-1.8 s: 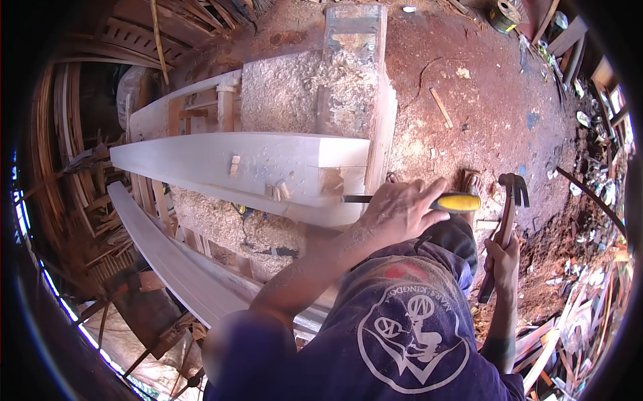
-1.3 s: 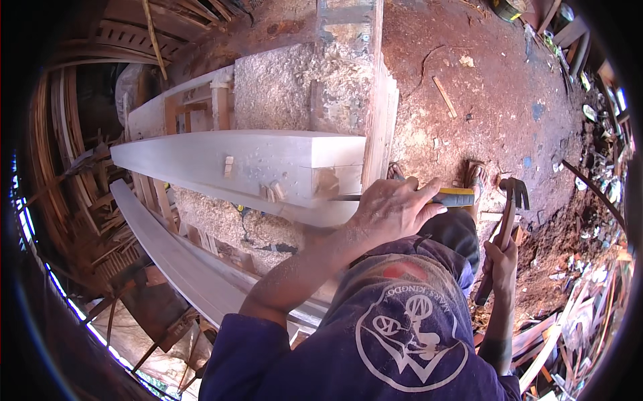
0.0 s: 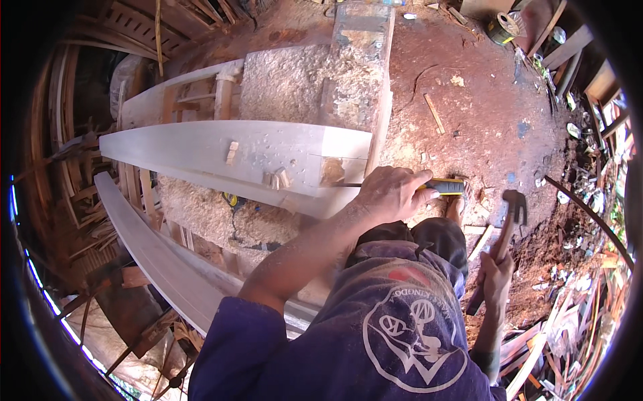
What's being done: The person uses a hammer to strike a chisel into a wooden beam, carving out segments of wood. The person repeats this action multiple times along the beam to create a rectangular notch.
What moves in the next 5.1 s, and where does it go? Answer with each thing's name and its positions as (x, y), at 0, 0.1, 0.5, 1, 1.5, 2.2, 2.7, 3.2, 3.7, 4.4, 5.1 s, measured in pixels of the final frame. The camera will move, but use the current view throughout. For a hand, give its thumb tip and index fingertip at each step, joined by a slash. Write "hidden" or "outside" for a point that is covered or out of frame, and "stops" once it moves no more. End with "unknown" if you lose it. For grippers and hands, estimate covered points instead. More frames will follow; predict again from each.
yellow and black handled chisel: (430, 186) (432, 186) (425, 189) (418, 206) (450, 165) (430, 184) (416, 186) (414, 194) (431, 172) (421, 189) (421, 185)
claw hammer with wooden handle: (504, 239) (481, 236) (459, 234) (459, 239) (515, 246) (491, 242) (450, 240) (479, 239) (501, 238) (504, 249) (506, 234)
left hand: (435, 194)/(427, 177) (435, 195)/(428, 177) (426, 195)/(415, 188) (423, 212)/(406, 201) (461, 185)/(442, 162) (440, 201)/(423, 178) (423, 200)/(410, 178) (419, 209)/(403, 190) (442, 190)/(417, 168) (431, 207)/(409, 185) (433, 199)/(410, 182)
right hand: (485, 253)/(487, 258) (465, 255)/(469, 260) (452, 262)/(456, 263) (450, 264)/(455, 262) (494, 259)/(498, 263) (466, 262)/(469, 266) (448, 264)/(448, 260) (460, 261)/(466, 264) (485, 252)/(491, 258) (486, 259)/(491, 269) (480, 248)/(482, 254)

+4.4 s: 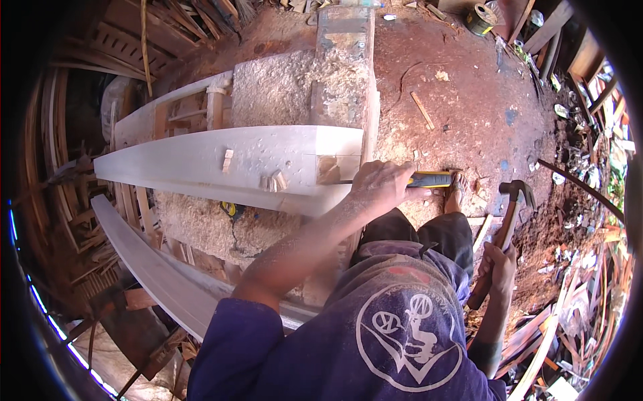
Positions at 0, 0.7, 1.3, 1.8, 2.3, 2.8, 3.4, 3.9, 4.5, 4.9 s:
yellow and black handled chisel: (416, 179) (416, 176) (362, 38) (309, 107) (328, 131) (387, 128) (383, 138) (377, 135) stops
claw hammer with wooden handle: (505, 231) (506, 214) (513, 212) (528, 162) (516, 143) (527, 138) (547, 143) (575, 125) (477, 125) (453, 141)
left hand: (428, 196)/(404, 177) (429, 188)/(405, 174) (397, 52)/(373, 67) (350, 118)/(330, 125) (352, 144)/(335, 127) (386, 139)/(375, 127) (380, 146)/(369, 136) (378, 143)/(364, 133) (372, 142)/(359, 131) (376, 144)/(362, 136)
right hand: (489, 243)/(494, 252) (481, 231)/(484, 237) (499, 226)/(505, 236) (520, 187)/(526, 192) (509, 171)/(516, 172) (518, 164)/(527, 168) (525, 178)/(533, 176) (534, 141)/(544, 151) (475, 160)/(482, 154) (469, 163)/(480, 154)

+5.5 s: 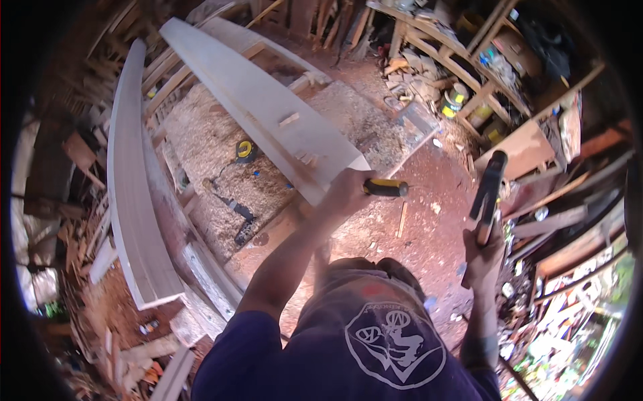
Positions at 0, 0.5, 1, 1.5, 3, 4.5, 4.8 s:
yellow and black handled chisel: (375, 186) (355, 259) (311, 167) (248, 149) (319, 171) (316, 158) (331, 155)
claw hammer with wooden handle: (487, 211) (487, 259) (485, 254) (482, 252) (410, 205) (464, 223) (452, 221)
left hand: (379, 193)/(374, 187) (369, 248)/(356, 246) (345, 165)/(331, 178) (268, 131)/(267, 150) (348, 164)/(346, 159) (354, 155)/(337, 169) (356, 160)/(341, 171)
right hand: (469, 228)/(476, 232) (467, 266)/(471, 270) (464, 260)/(469, 268) (462, 258)/(467, 266) (429, 228)/(430, 211) (456, 246)/(459, 244) (445, 245)/(449, 243)

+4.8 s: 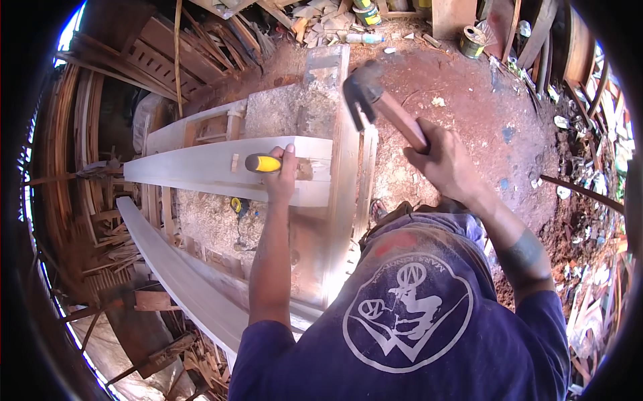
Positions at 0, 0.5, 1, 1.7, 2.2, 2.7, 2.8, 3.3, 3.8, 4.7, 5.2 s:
yellow and black handled chisel: (268, 163) (272, 166) (277, 164) (279, 189) (278, 173) (281, 170) (286, 177) (310, 213) (276, 175) (273, 138) (268, 148)
claw hammer with wooden handle: (400, 120) (283, 113) (284, 136) (415, 108) (287, 114) (309, 94) (347, 175) (441, 127) (390, 138) (405, 123) (371, 123)
left hand: (289, 147)/(289, 165) (292, 151)/(293, 160) (297, 150)/(293, 156) (300, 168)/(297, 179) (300, 160)/(295, 167) (301, 158)/(294, 166) (302, 161)/(295, 165) (323, 193)/(318, 196) (298, 161)/(294, 176) (291, 147)/(284, 140) (293, 158)/(284, 154)
right hand: (413, 149)/(419, 143) (358, 145)/(356, 118) (343, 163)/(335, 121) (430, 136)/(428, 123) (367, 146)/(367, 120) (368, 143)/(374, 123) (383, 186)/(379, 170) (443, 155)/(447, 149) (411, 166)/(412, 157) (411, 153)/(417, 145) (392, 154)/(400, 146)

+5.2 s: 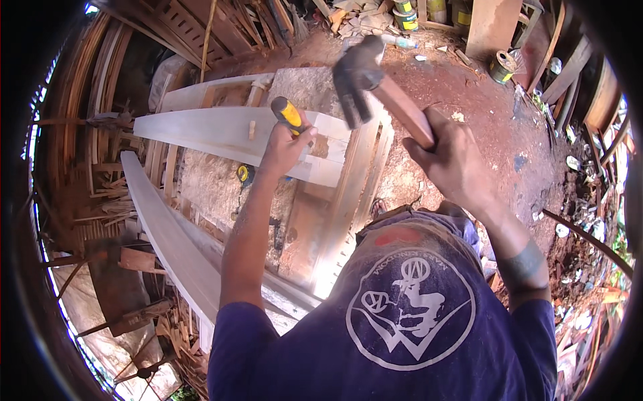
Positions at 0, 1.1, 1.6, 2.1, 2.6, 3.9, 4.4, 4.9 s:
yellow and black handled chisel: (291, 118) (279, 136) (284, 133) (284, 139) (286, 133) (290, 134) (300, 125) (279, 118)
claw hammer with wooden handle: (402, 108) (292, 86) (269, 54) (327, 127) (333, 117) (408, 109) (440, 141) (452, 152)
left hand: (313, 133)/(306, 127) (306, 146)/(305, 139) (312, 140)/(304, 133) (309, 144)/(307, 133) (311, 139)/(308, 133) (317, 137)/(310, 140) (323, 129)/(314, 139) (307, 117)/(298, 130)
right hand: (416, 141)/(424, 136) (359, 116)/(352, 93) (339, 90)/(351, 60) (370, 137)/(367, 123) (374, 130)/(372, 106) (426, 140)/(425, 131) (437, 163)/(446, 163) (443, 170)/(452, 172)

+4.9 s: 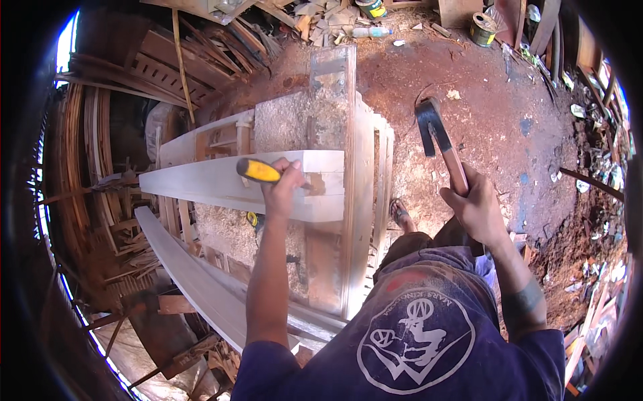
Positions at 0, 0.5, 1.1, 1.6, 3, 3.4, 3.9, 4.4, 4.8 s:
yellow and black handled chisel: (265, 172) (274, 189) (278, 189) (282, 189) hidden hidden hidden (279, 125) (393, 180)
claw hammer with wooden handle: (453, 166) (381, 160) (137, 208) (312, 96) (221, 228) (175, 226) (297, 189) (385, 126) (487, 179)
left hand: (293, 163)/(288, 178) (299, 174)/(296, 191) (303, 185)/(302, 183) (306, 176)/(303, 188) (290, 168)/(291, 170) (296, 167)/(290, 165) (294, 161)/(293, 175) (300, 128)/(294, 141) (401, 189)/(390, 165)
right hand: (447, 190)/(457, 188) (415, 185)/(418, 174) (237, 195)/(209, 160) (363, 159)/(363, 131) (303, 213)/(284, 193) (283, 202)/(255, 178) (347, 190)/(332, 173) (417, 158)/(419, 148) (476, 199)/(483, 202)

